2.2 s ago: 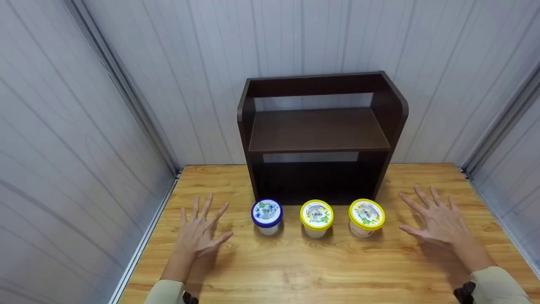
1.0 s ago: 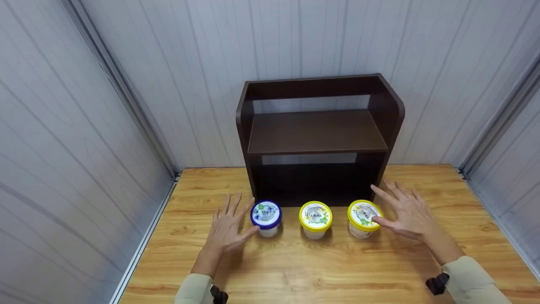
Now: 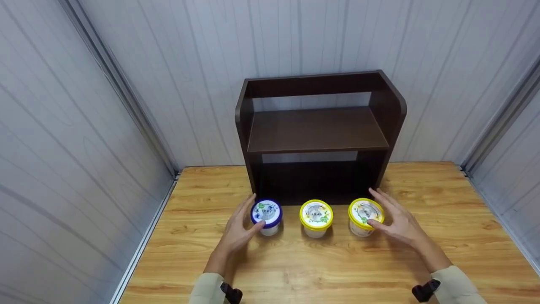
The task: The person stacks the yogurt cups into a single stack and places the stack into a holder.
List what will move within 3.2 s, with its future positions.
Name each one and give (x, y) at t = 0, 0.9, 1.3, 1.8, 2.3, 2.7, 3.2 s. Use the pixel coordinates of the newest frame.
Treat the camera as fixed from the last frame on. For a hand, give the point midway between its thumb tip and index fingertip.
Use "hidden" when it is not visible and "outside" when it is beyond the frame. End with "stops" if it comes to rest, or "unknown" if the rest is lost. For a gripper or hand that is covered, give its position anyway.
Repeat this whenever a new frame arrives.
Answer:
yogurt cup with yellow lid: (365, 217) (365, 217) (365, 216) (365, 213) (363, 202) (353, 197) (339, 188)
right hand: (366, 205) (362, 213) (362, 213) (362, 209) (359, 200) (351, 195) (335, 187)

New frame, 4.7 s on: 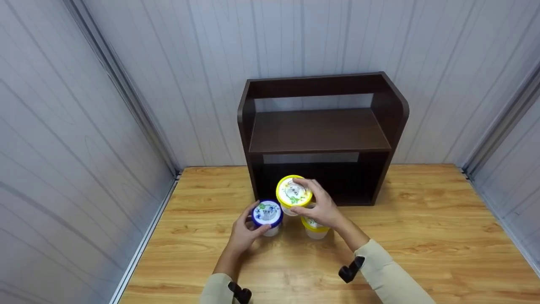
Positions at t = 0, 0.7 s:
yogurt cup with yellow lid: (294, 195) (276, 197)
right hand: (290, 193) (272, 195)

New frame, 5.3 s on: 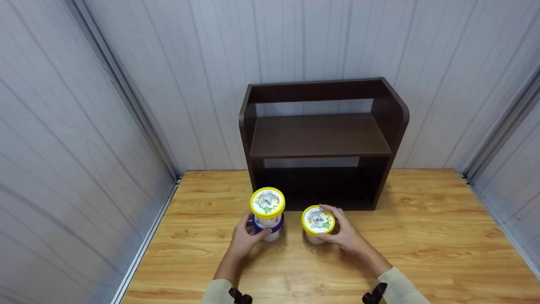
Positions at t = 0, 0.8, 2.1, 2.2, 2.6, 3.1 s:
yogurt cup with yellow lid: (318, 224) (318, 223) (319, 207) (318, 205) (317, 198) (311, 185)
right hand: (316, 219) (315, 222) (316, 204) (316, 203) (314, 194) (308, 182)

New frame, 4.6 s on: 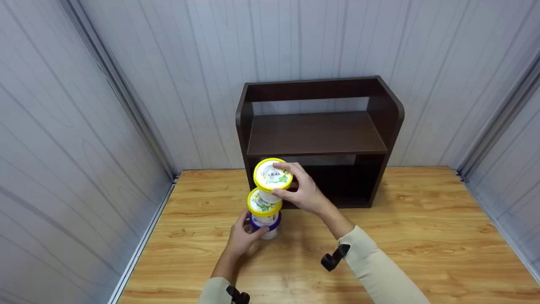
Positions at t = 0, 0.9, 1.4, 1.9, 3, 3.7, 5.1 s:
yogurt cup with yellow lid: (273, 180) (265, 187) stops
right hand: (270, 176) (262, 182) (263, 182) (271, 181) (279, 199) (277, 213) (271, 215)

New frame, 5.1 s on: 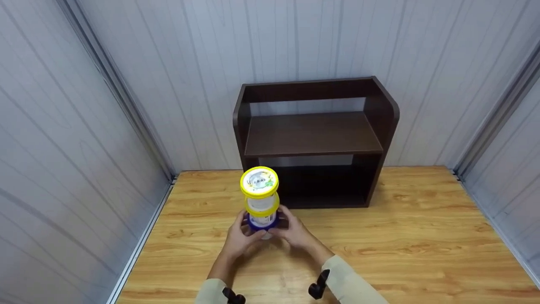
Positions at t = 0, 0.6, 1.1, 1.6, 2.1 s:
left hand: (254, 217) (240, 214) (223, 187) (223, 161) (228, 141)

